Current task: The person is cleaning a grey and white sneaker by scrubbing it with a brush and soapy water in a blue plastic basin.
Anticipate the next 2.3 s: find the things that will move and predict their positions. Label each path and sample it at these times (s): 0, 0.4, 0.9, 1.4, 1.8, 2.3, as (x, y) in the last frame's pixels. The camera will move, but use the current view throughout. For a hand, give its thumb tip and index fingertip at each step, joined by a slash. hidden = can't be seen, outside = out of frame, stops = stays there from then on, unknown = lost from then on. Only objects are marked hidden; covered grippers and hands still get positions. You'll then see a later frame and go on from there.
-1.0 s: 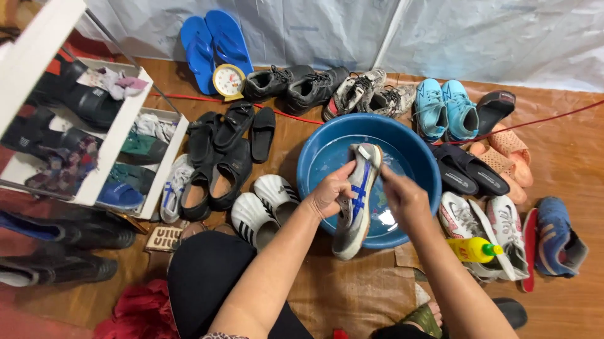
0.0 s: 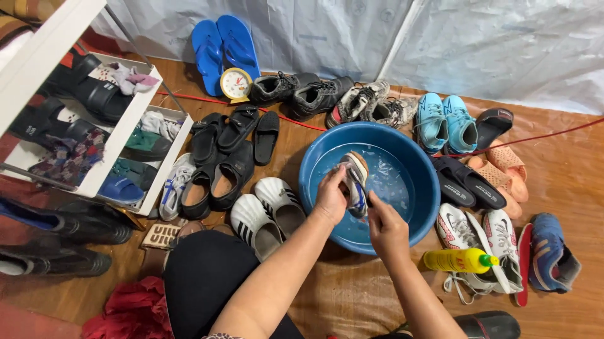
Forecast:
grey and white sneaker with blue stripes: (356, 186) (347, 192) (339, 184) (340, 185) (346, 184) (345, 183)
small scrubbing brush: (365, 195) (368, 195) (373, 216) (348, 182) (352, 170) (362, 188)
left hand: (344, 163)/(348, 164) (329, 160)/(334, 161) (323, 156)/(326, 157) (326, 157)/(327, 160) (328, 157)/(330, 159) (320, 156)/(324, 157)
right hand: (372, 209)/(371, 193) (377, 219)/(377, 204) (386, 223)/(382, 217) (359, 198)/(354, 183) (364, 187)/(357, 175) (369, 202)/(366, 187)

